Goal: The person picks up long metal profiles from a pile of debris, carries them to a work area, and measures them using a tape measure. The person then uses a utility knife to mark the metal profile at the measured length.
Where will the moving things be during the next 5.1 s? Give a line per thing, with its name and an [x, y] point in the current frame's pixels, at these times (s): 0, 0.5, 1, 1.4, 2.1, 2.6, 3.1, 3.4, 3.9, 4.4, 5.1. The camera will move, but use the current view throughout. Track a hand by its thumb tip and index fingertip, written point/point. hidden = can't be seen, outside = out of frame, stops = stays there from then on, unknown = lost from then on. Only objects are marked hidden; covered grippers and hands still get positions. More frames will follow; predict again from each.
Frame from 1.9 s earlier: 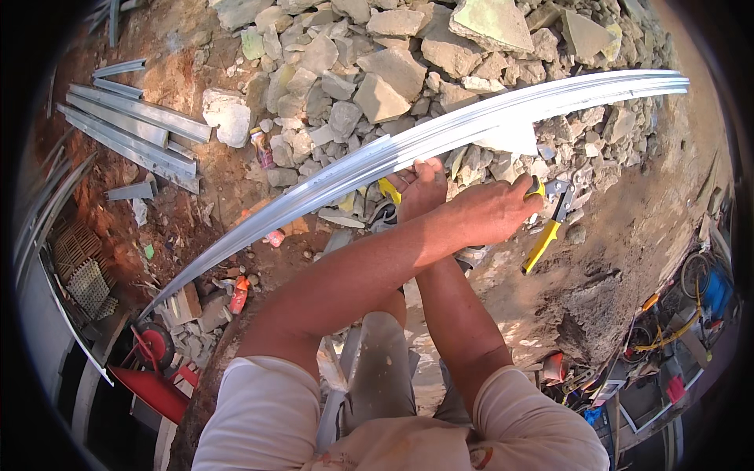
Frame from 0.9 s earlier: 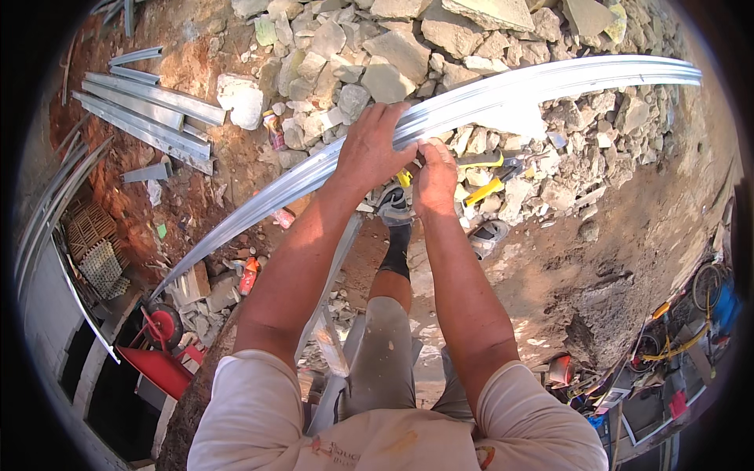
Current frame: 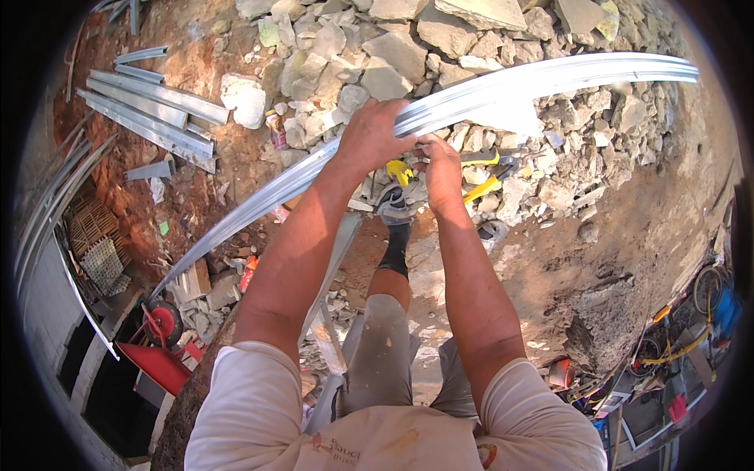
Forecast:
yellow-handled tin snips: [489, 172] [491, 169] [495, 189] [466, 215] [449, 199] [452, 196] [451, 194] [453, 199] [458, 228] [456, 276] [456, 303]
long silver metal profile: [411, 120] [420, 116] [421, 118] [403, 123] [393, 125] [390, 127] [385, 131] [384, 133] [368, 150] [353, 178] [348, 193]
shorter silver metal profile: [297, 171] [301, 168] [296, 170] [295, 170] [291, 172] [288, 173] [282, 175] [274, 181] [245, 207] [225, 228] [216, 237]
left hand: [413, 140]/[404, 104] [412, 137]/[404, 104] [413, 139]/[406, 102] [413, 139]/[405, 104] [417, 139]/[406, 104] [419, 139]/[407, 102] [402, 135]/[406, 101] [401, 144]/[403, 104] [379, 158]/[385, 123] [369, 184]/[379, 147] [363, 208]/[376, 161]
right hand: [429, 146]/[415, 141] [476, 158]/[510, 181] [487, 174]/[499, 179] [469, 247]/[467, 215] [451, 227]/[457, 190] [449, 223]/[458, 188] [449, 220]/[459, 190] [456, 228]/[461, 199] [457, 264]/[465, 231] [453, 302]/[464, 274] [453, 325]/[468, 292]

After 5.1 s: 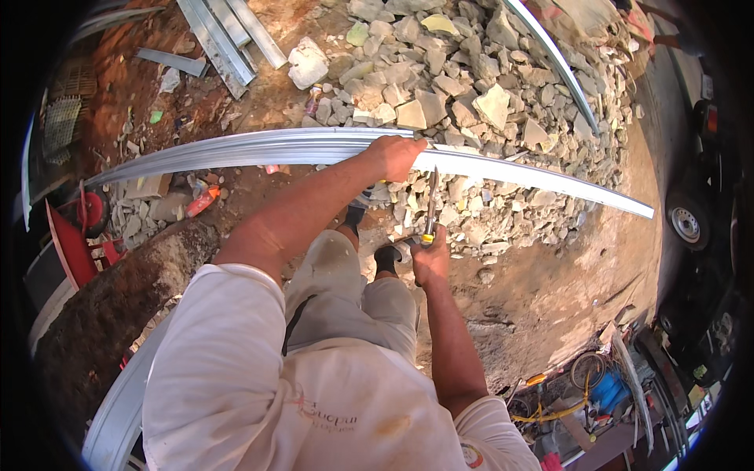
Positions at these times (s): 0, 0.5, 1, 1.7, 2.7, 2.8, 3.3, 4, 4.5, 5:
yellow-handled tin snips: [429, 224] [430, 224] [431, 229] [432, 227] [432, 230] [433, 232] [431, 228] [429, 253] [431, 236] [430, 228]
left hand: [399, 165]/[415, 149] [398, 166]/[418, 148] [398, 176]/[415, 161] [400, 176]/[418, 158] [399, 181]/[417, 167] [399, 183]/[417, 167] [403, 172]/[415, 153] [417, 153]/[407, 143] stops
right hand: [417, 243]/[428, 229] [417, 247]/[428, 231] [417, 251]/[426, 233] [417, 244]/[426, 229] [418, 247]/[427, 237] [419, 246]/[427, 238] [414, 247]/[426, 234] [416, 280]/[434, 252] [417, 261]/[433, 235] [416, 252]/[432, 230]

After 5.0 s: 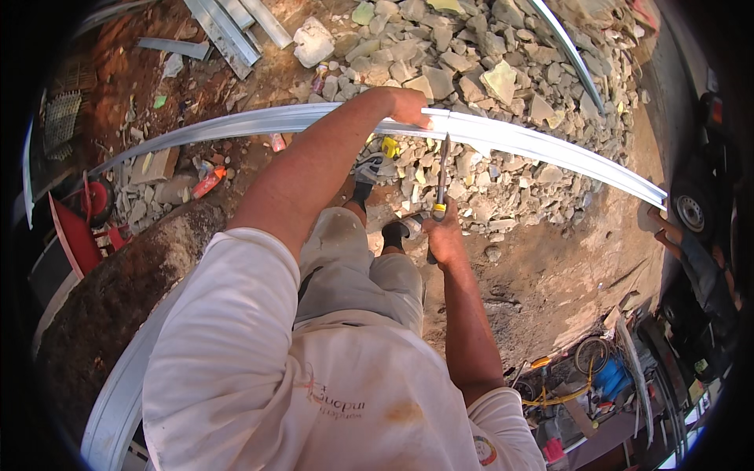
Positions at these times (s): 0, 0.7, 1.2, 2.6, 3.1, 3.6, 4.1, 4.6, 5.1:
right hand: [427, 221]/[442, 199] [427, 215]/[440, 201] [425, 219]/[438, 203] [426, 210]/[438, 201] [425, 207]/[436, 198] stops

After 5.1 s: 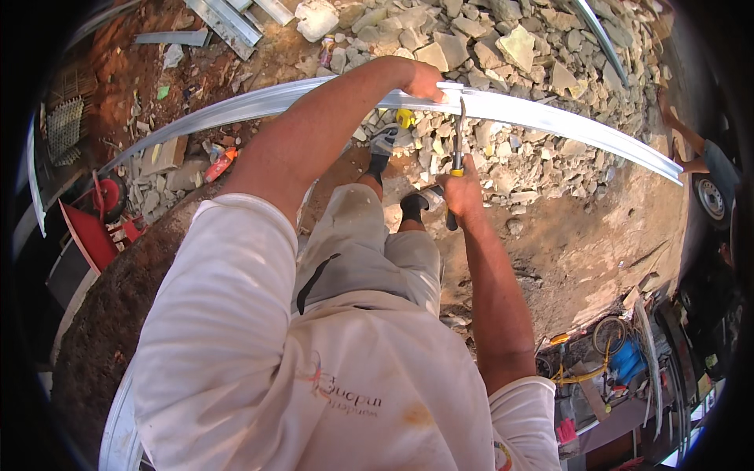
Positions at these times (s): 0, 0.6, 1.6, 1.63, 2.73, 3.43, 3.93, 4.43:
yellow-handled tin snips: [457, 162] [461, 182] hidden hidden [472, 101] stops
long silver metal profile: [417, 98] [412, 98] [410, 86] [412, 87] [382, 91] [397, 68] [403, 58] [405, 76]
shorter silver metal profile: [285, 89] [283, 88] [318, 81] [315, 82] [223, 117] [251, 78] [254, 70] [257, 84]
left hand: [445, 102]/[428, 88] [442, 101]/[426, 91] [440, 95]/[410, 84] [439, 94]/[410, 80] [419, 108]/[430, 80] [410, 76]/[436, 53] [414, 59]/[437, 41] [417, 76]/[433, 63]
right hand: [441, 177]/[449, 169] [442, 199]/[454, 180] [559, 126]/[540, 121] [562, 123]/[543, 118] [571, 24]/[555, 24] outside [642, 83]/[633, 62] [623, 65]/[615, 57]

